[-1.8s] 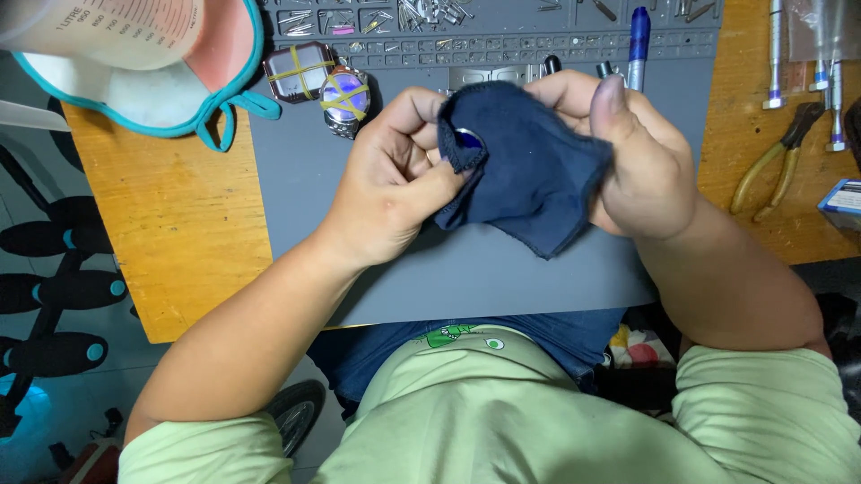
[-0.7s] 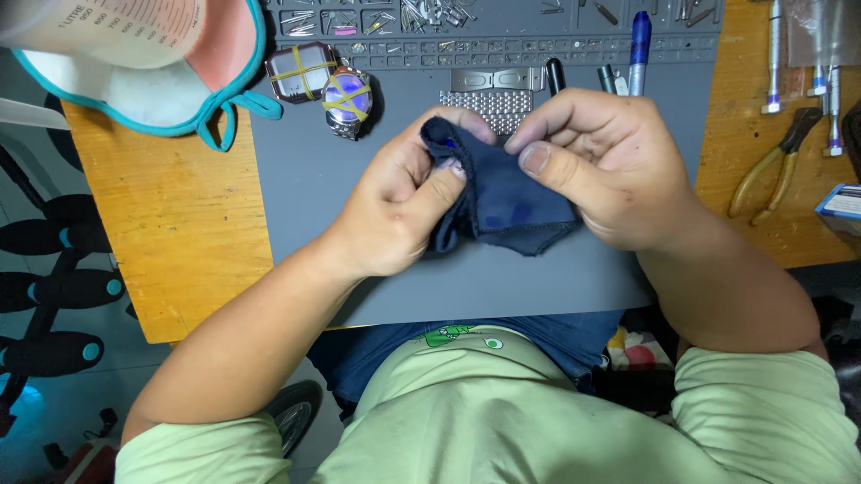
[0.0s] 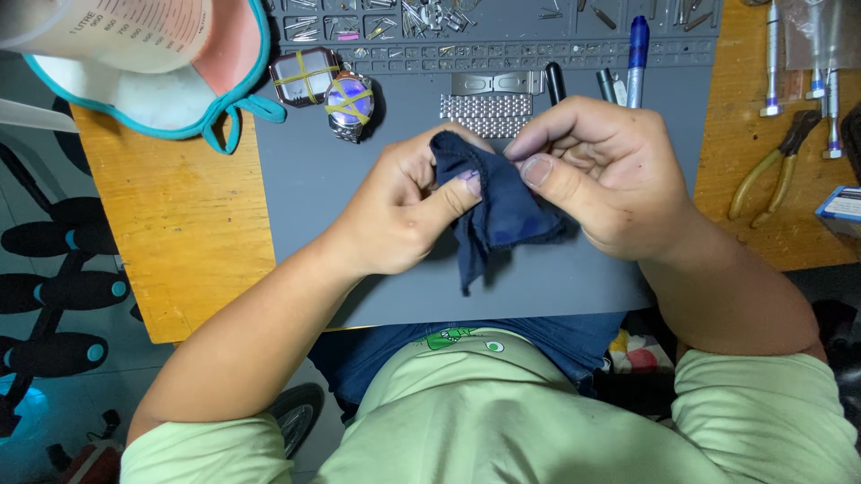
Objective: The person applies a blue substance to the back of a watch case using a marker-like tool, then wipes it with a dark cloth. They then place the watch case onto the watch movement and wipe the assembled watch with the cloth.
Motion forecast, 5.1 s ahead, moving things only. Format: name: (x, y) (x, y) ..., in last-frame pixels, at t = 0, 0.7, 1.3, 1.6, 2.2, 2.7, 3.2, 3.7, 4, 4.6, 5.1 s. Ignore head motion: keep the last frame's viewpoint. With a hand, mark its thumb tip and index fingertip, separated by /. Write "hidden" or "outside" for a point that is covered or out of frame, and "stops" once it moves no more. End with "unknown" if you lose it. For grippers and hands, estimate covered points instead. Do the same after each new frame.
dark blue cloth: (495, 204) (491, 177) (475, 226) (447, 178) (376, 292) stops
round watch case back with blue inside: (455, 147) (462, 151) (481, 171) (524, 141) (561, 159) (540, 165) (521, 167) (557, 139) (511, 166) (558, 119) (583, 114)
silver watch case with movement: hidden hidden (439, 145) (439, 145) (439, 145) (455, 166) (465, 174) (463, 166) (460, 160) (469, 139) (472, 144)
left hand: (481, 185)/(492, 177) (456, 143)/(489, 120) (485, 183)/(476, 207) (438, 175)/(468, 150) (418, 236)/(411, 155) (452, 181)/(439, 137) (456, 190)/(456, 165) (465, 185)/(472, 157) (455, 174)/(465, 143) (447, 181)/(469, 101) (444, 189)/(472, 112)
right hand: (530, 173)/(520, 157) (599, 141)/(579, 109) (505, 197)/(507, 179) (552, 152)/(557, 143) (589, 161)/(600, 140) (558, 185)/(579, 163) (533, 210)/(547, 138) (564, 182)/(564, 104) (498, 189)/(530, 127) (600, 121)/(568, 54) (631, 104)/(581, 84)

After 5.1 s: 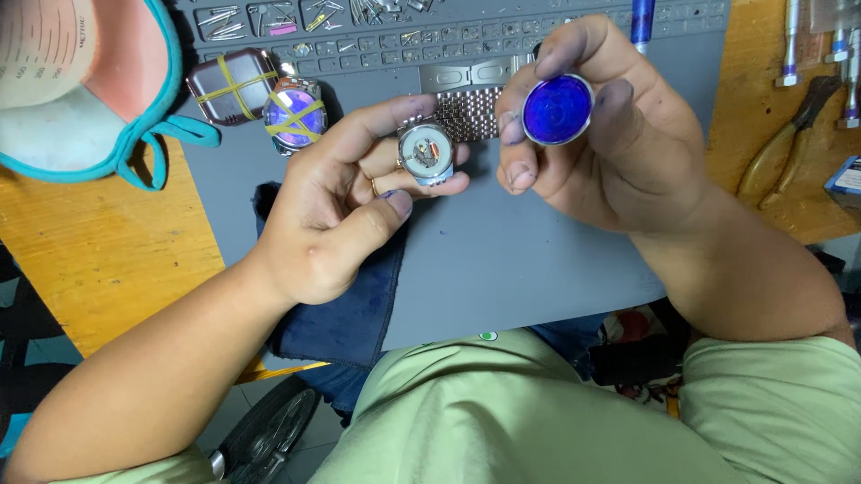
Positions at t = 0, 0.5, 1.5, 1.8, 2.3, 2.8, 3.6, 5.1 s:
round watch case back with blue inside: (557, 110) (564, 145) (566, 153) (579, 139) (585, 148) (502, 156) (462, 174) (454, 184)
silver watch case with movement: (426, 151) (427, 154) (434, 155) (435, 155) (435, 157) (418, 141) (431, 164) (439, 183)
left hand: (400, 204)/(425, 109) (406, 197)/(428, 109) (410, 199)/(435, 109) (413, 197)/(437, 114) (408, 199)/(437, 114) (387, 168)/(408, 94) (423, 205)/(428, 116) (431, 228)/(437, 140)
right hand: (616, 97)/(554, 72) (631, 130)/(556, 105) (621, 163)/(564, 114) (640, 127)/(583, 94) (647, 120)/(578, 114) (512, 211)/(539, 118) (454, 202)/(477, 173) (452, 221)/(464, 202)

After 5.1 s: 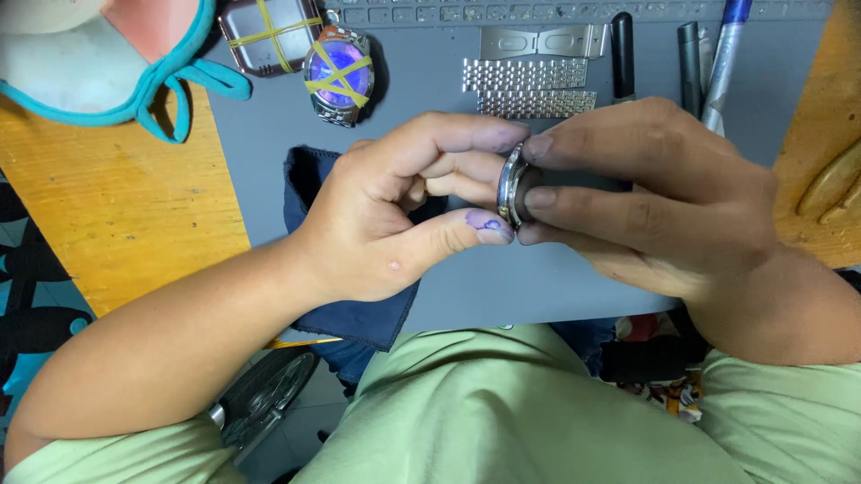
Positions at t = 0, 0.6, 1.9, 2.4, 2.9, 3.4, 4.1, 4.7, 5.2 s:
round watch case back with blue inside: (522, 186) (517, 188) (517, 186) (484, 139) (496, 180) (498, 190) (509, 229) (505, 198) (517, 185)
silver watch case with movement: (510, 186) (505, 188) (506, 185) (483, 130) (493, 171) (496, 183) (509, 225) (502, 191) (516, 179)
left hand: (489, 232)/(511, 135) (490, 233)/(510, 140) (488, 232)/(508, 143) (472, 179)/(496, 105) (471, 185)/(496, 142) (477, 198)/(491, 162) (480, 236)/(514, 201) (482, 203)/(486, 182) (484, 202)/(515, 161)
right hand: (510, 224)/(532, 208) (517, 228)/(527, 208) (515, 207)/(520, 207) (493, 184)/(492, 157) (516, 191)/(533, 135) (509, 204)/(526, 196) (511, 225)/(546, 234) (509, 203)/(524, 195) (523, 189)/(532, 179)

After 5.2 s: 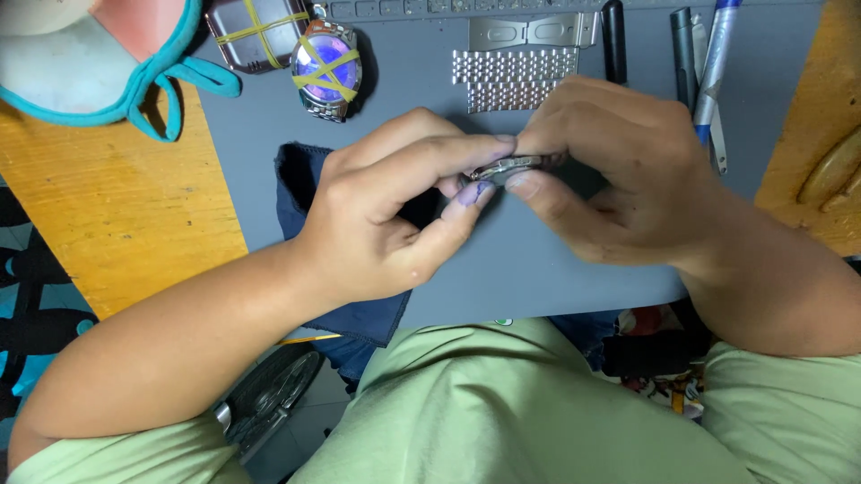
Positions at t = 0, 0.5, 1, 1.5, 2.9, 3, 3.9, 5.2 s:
dark blue cloth: (301, 202) (301, 202) (301, 202) (301, 202) (301, 202) (301, 202) (301, 202) (593, 360)
silver watch case with movement: (506, 167) (495, 181) (492, 149) (500, 157) (500, 180) (502, 178) (449, 158) (449, 158)
silver metal watch band piece: (515, 97) (515, 97) (515, 97) (515, 97) (515, 97) (515, 97) (565, 131) hidden
left hand: (474, 190)/(502, 148) (483, 199)/(481, 154) (472, 176)/(482, 123) (473, 185)/(487, 148) (485, 159)/(476, 133) (492, 159)/(473, 138) (499, 180)/(529, 151) unknown
right hand: (513, 177)/(522, 165) (511, 163)/(516, 170) (525, 179)/(511, 140) (520, 176)/(524, 159) unknown

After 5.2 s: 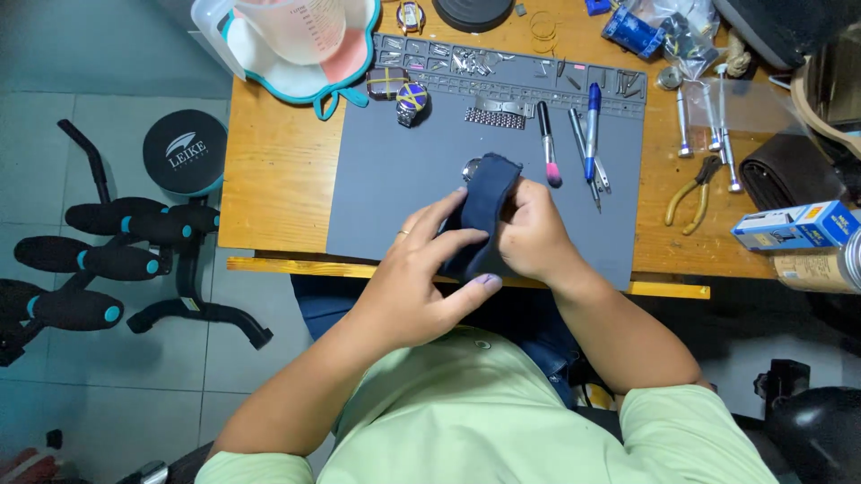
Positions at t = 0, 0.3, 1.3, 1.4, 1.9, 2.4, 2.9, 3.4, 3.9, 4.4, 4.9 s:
dark blue cloth: (482, 208) (477, 224) (445, 185) (440, 184) (440, 186) (446, 179) (447, 172) (447, 166) (439, 156) stops
left hand: (492, 282)/(484, 236) (449, 247)/(469, 229) (443, 140)/(455, 162) (442, 134)/(449, 164) (438, 128)/(440, 154) (432, 126)/(449, 136) (430, 127)/(450, 121) (434, 120)/(447, 134) (423, 113)/(436, 119) (419, 112)/(429, 138) (425, 113)/(450, 118)
right hand: (463, 214)/(467, 205) (461, 215)/(462, 202) (458, 150)/(455, 142) (457, 148)/(454, 142) (455, 135)/(450, 127) (467, 132)/(453, 124) (442, 167)/(434, 136) (469, 128)/(461, 112) (481, 169)/(472, 137) (445, 166)/(456, 156) (441, 151)/(457, 155)

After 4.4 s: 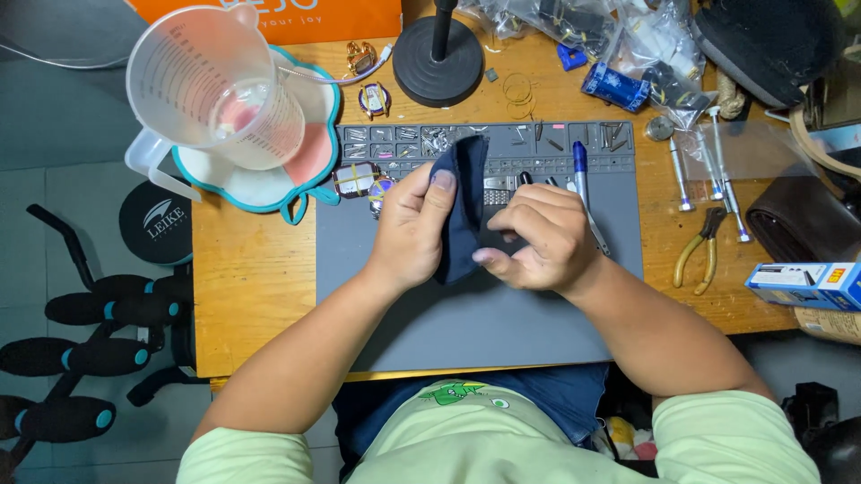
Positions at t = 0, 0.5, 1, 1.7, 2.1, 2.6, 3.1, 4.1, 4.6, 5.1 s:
dark blue cloth: (461, 212) (464, 205) (470, 218) (485, 225) (492, 221) (481, 211) (481, 201) (472, 233) (482, 231) (479, 216)
left hand: (444, 168)/(455, 199) (451, 169)/(481, 175) (458, 179)/(488, 188) (478, 205)/(483, 198) (475, 199)/(490, 195) (469, 183)/(471, 184) (469, 183)/(470, 173) (474, 200)/(490, 183) (484, 224)/(492, 195) (469, 199)/(483, 180)
right hand: (477, 255)/(489, 227) (470, 222)/(489, 220) (493, 212)/(493, 202) (505, 178)/(491, 171) (499, 178)/(497, 191) (495, 180)/(502, 176) (499, 190)/(511, 190) (485, 210)/(483, 224) (500, 196)/(494, 236) (488, 201)/(484, 225)

